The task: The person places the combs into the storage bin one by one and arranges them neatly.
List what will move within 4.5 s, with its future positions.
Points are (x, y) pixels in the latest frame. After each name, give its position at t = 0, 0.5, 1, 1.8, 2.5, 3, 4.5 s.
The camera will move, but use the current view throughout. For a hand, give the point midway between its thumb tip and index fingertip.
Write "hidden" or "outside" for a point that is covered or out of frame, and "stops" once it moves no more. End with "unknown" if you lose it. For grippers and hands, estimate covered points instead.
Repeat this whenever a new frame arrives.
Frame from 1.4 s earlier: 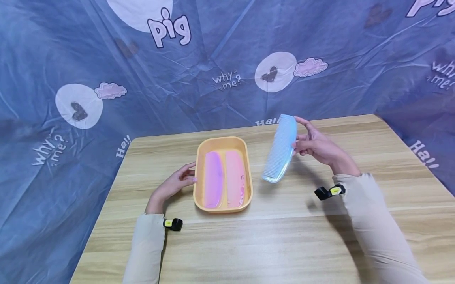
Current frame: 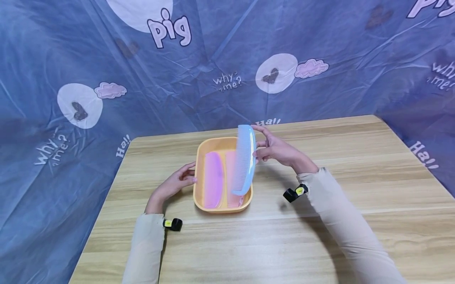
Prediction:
light blue comb: (245, 160) (240, 169) (238, 170) (238, 174) (235, 179) stops
right hand: (257, 140) (250, 149) (248, 150) (247, 154) (250, 155) (246, 154) (226, 173)

